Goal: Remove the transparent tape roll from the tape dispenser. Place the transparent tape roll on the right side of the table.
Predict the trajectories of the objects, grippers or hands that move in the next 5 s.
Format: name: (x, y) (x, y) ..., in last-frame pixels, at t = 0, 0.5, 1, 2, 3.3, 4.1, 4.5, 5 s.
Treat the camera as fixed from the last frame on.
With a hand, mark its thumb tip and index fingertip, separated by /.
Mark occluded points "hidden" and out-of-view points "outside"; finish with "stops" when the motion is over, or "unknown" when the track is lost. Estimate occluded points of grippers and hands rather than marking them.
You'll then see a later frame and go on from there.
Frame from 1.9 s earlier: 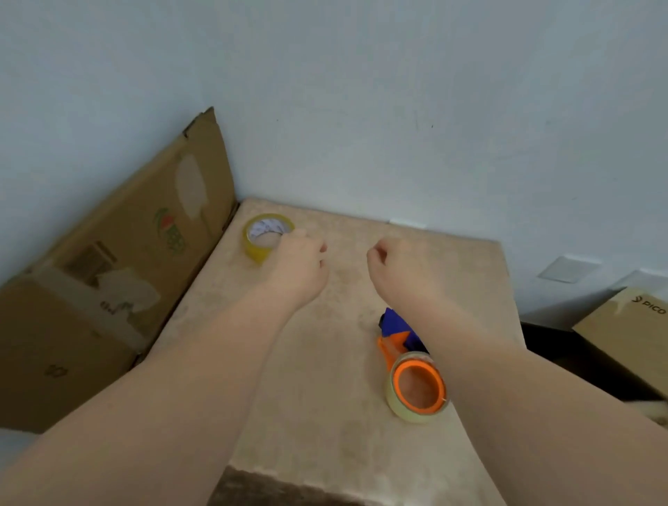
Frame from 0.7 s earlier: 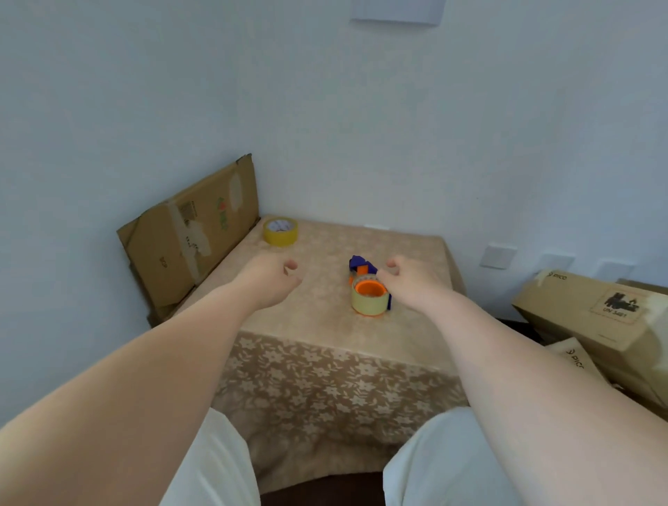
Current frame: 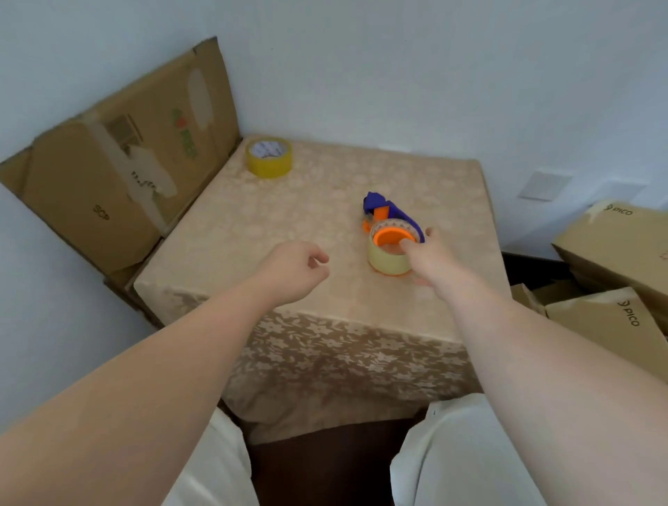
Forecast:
blue and orange tape dispenser: (389, 224) (377, 226) (398, 206) (637, 260) (417, 243) (378, 237) (382, 239) (390, 244)
transparent tape roll: (391, 248) (378, 252) (391, 241) (513, 269) (345, 244) (326, 231) (352, 224) (350, 213)
left hand: (328, 266)/(327, 258) (372, 248)/(356, 234) (401, 244)/(386, 234) (572, 261)/(494, 227) (364, 275)/(341, 222) (331, 267)/(317, 197) (345, 244)/(322, 192) (345, 230)/(348, 221)
right hand: (401, 240)/(419, 231) (391, 261)/(390, 252) (413, 251)/(415, 240) (584, 258)/(579, 261) (413, 238)/(426, 233) (375, 199)/(379, 196) (349, 221)/(346, 212) (354, 213)/(358, 211)

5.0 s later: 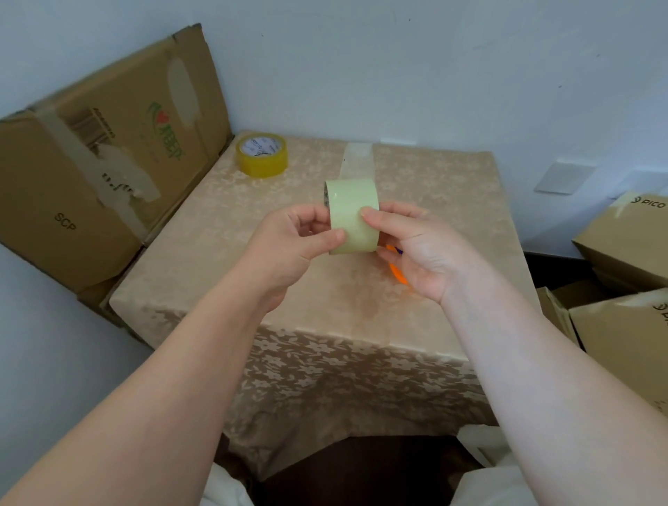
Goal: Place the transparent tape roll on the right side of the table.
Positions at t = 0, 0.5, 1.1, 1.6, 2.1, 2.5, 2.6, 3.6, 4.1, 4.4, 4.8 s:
transparent tape roll: (352, 215) (343, 226) (350, 236) (359, 226) (359, 227) (362, 229) (363, 229) (371, 229) (368, 229) (352, 210) (360, 214)
left hand: (346, 236)/(350, 225) (341, 225)/(348, 221) (347, 230)/(359, 232) (351, 223)/(357, 226) (357, 232)/(366, 217) (358, 239)/(369, 220) (362, 239)/(370, 221) (361, 236)/(373, 220) (357, 230)/(370, 215) (324, 188)/(345, 185) (334, 194)/(350, 187)
right hand: (356, 215)/(361, 213) (347, 222)/(360, 219) (356, 199)/(374, 195) (368, 185)/(357, 199) (349, 203)/(361, 186) (371, 190)/(369, 192) (376, 187)/(373, 193) (399, 199)/(383, 191) (400, 206)/(387, 192) (394, 194)/(377, 190) (391, 204)/(379, 209)

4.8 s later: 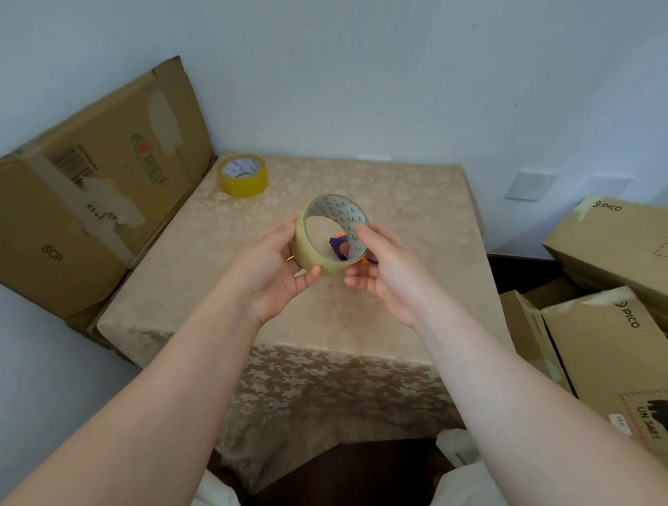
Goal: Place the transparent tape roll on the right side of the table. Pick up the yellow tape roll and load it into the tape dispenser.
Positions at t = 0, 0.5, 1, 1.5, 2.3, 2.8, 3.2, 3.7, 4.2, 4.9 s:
transparent tape roll: (330, 235) (405, 174) (440, 158) (432, 164) stops
yellow tape roll: (242, 175) (242, 175) (242, 175) (242, 175) (243, 174) (263, 195) (292, 214) (303, 264) (294, 262) (301, 281)
left hand: (301, 220)/(316, 213) (368, 172)/(376, 171) (379, 161)/(384, 160) (350, 167)/(355, 166) (255, 192)/(251, 177) (262, 192)/(258, 197) (289, 205)/(292, 208) (303, 279)/(302, 272) (298, 267)/(298, 261) (304, 298)/(302, 271)
right hand: (353, 227)/(343, 232) (416, 168)/(419, 177) (446, 155)/(447, 160) (399, 170)/(395, 174) (311, 190)/(313, 200) (306, 191)/(306, 201) (296, 179)/(288, 193) (312, 247)/(300, 253) (308, 264)/(285, 249) (332, 261)/(335, 271)

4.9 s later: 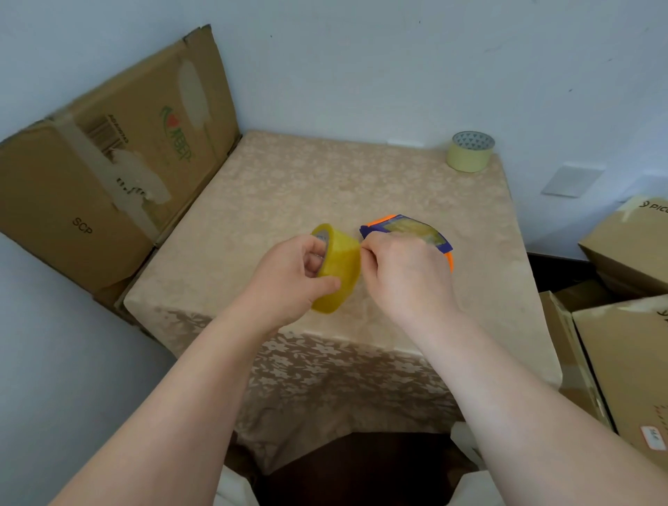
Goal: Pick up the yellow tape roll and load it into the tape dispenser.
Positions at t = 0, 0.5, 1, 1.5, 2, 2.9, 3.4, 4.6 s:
blue and orange tape dispenser: (412, 235) (398, 240) (391, 253) (370, 264) (376, 253) (348, 236) (340, 246) (349, 277)
yellow tape roll: (335, 268) (319, 278) (317, 275) (316, 272) (314, 270) (323, 267) hidden (350, 235)
left hand: (341, 287)/(339, 258) (330, 263)/(329, 255) (317, 257)/(319, 245) (314, 256)/(315, 243) (311, 252)/(314, 242) (322, 246)/(337, 232) (315, 246)/(328, 242) (330, 238)/(336, 245)
right hand: (372, 249)/(373, 260) (421, 231)/(417, 198) (394, 288)/(395, 250) (391, 292)/(375, 267) (398, 248)/(400, 259) (339, 249)/(320, 257) (339, 303)/(330, 264) (386, 283)/(360, 274)

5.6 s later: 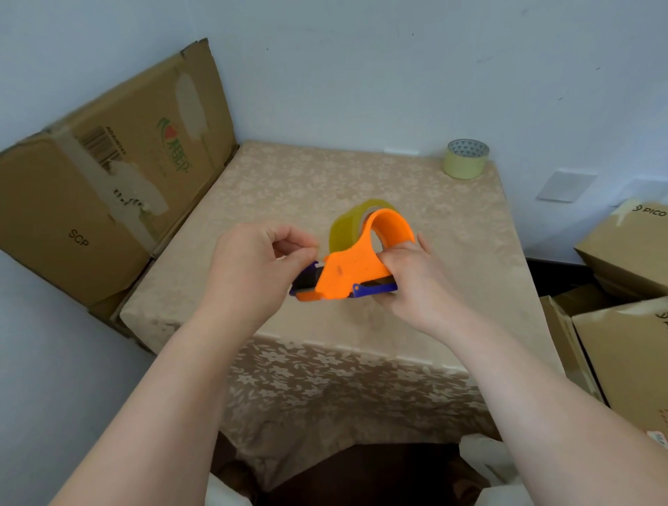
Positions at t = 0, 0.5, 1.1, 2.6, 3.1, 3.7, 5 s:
blue and orange tape dispenser: (355, 263) (364, 251) (334, 275) (384, 211) (368, 214) (395, 227) (377, 222)
yellow tape roll: (357, 230) (370, 217) (348, 240) (364, 250) (357, 255) (374, 254) (360, 241)
left hand: (314, 246)/(323, 245) (304, 242)/(314, 240) (283, 230)/(288, 230) (346, 245)/(355, 233) (342, 243)/(344, 235) (346, 251)/(331, 232) (325, 262)/(323, 250)
right hand: (380, 288)/(375, 286) (375, 280)/(377, 278) (343, 323)/(361, 298) (412, 208)/(379, 230) (373, 224)/(371, 235) (390, 258)/(389, 249) (394, 243)/(396, 262)

